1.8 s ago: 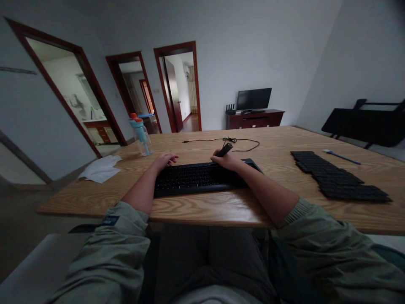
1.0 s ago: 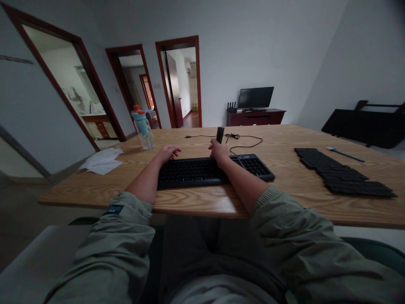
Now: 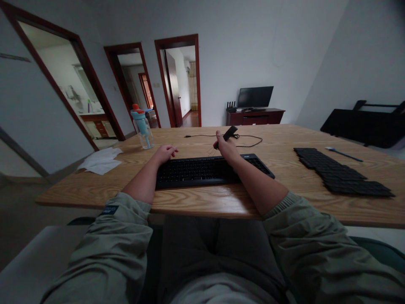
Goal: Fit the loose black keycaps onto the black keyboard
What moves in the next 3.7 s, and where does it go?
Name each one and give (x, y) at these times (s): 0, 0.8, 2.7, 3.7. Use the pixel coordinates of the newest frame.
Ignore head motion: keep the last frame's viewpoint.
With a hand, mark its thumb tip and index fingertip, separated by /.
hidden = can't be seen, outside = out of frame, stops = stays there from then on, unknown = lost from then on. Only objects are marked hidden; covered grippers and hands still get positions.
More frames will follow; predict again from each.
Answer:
black stick-shaped prying tool: (226, 137) (221, 139) (241, 132) (218, 157)
right hand: (216, 131)/(217, 145) (210, 145)/(211, 146) (227, 135)/(228, 137) (221, 165)/(218, 163)

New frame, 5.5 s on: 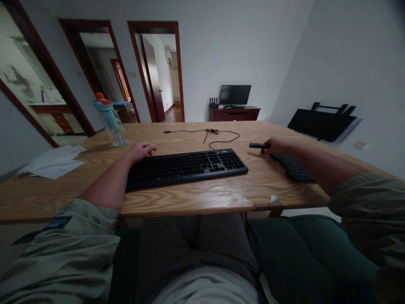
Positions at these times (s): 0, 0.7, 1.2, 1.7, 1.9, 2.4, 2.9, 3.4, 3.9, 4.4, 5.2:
black stick-shaped prying tool: hidden (259, 145) (261, 146) (258, 136) (246, 120) (192, 130) (196, 135) (196, 135) (195, 132) stops
left hand: (155, 146)/(156, 151) (156, 146)/(155, 152) (156, 146)/(155, 152) (155, 147)/(155, 152) (156, 147)/(156, 152) (163, 144)/(163, 148) (182, 155)/(186, 155) (180, 159)/(183, 161) stops

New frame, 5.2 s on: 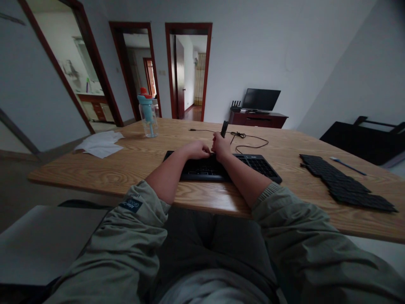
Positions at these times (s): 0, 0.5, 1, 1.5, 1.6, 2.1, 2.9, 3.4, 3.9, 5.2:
black stick-shaped prying tool: (223, 131) (223, 134) (235, 143) (235, 143) (234, 144) (233, 144) (230, 143) (229, 139) (227, 137) (225, 133)
right hand: (214, 135)/(215, 138) (215, 138)/(214, 144) (221, 154)/(221, 150) (220, 149)/(220, 147) (220, 151)/(219, 148) (220, 152)/(219, 149) (217, 150)/(216, 152) (218, 149)/(218, 152) (216, 148)/(215, 152) (215, 134)/(212, 140)

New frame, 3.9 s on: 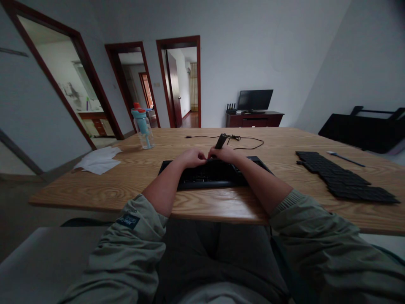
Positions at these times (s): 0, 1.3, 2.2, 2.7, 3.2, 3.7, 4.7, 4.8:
black stick-shaped prying tool: (220, 143) (218, 139) (209, 137) (228, 137) (251, 137) (242, 138) (229, 144) (230, 143)
right hand: (211, 154)/(210, 158) (209, 141)/(207, 147) (204, 139)/(202, 145) unknown

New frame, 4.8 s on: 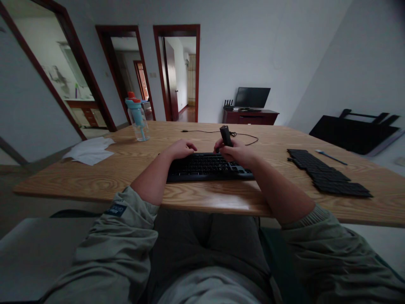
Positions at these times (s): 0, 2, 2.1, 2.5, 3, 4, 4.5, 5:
black stick-shaped prying tool: (226, 138) (272, 145) (277, 146) (293, 152) (287, 154) (286, 158) (288, 157) (289, 156)
right hand: (219, 152)/(216, 149) (265, 152)/(266, 154) unknown

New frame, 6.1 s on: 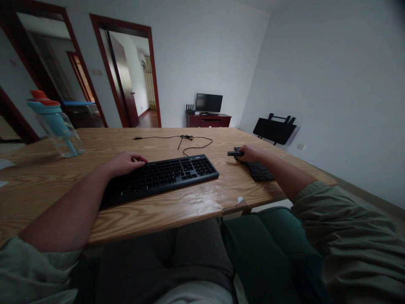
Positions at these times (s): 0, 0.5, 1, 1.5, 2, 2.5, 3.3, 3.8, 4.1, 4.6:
black stick-shaped prying tool: (235, 154) (236, 151) (210, 119) (161, 143) (164, 146) (160, 147) (156, 143) (150, 142) (143, 144) (182, 137)
right hand: (238, 159)/(238, 158) (238, 157)/(239, 156) (201, 125)/(205, 130) (149, 147)/(157, 155) (154, 149)/(160, 156) (151, 153)/(157, 159) (150, 151)/(150, 153) (143, 145)/(143, 153) (139, 148)/(140, 154) (170, 137)/(173, 143)

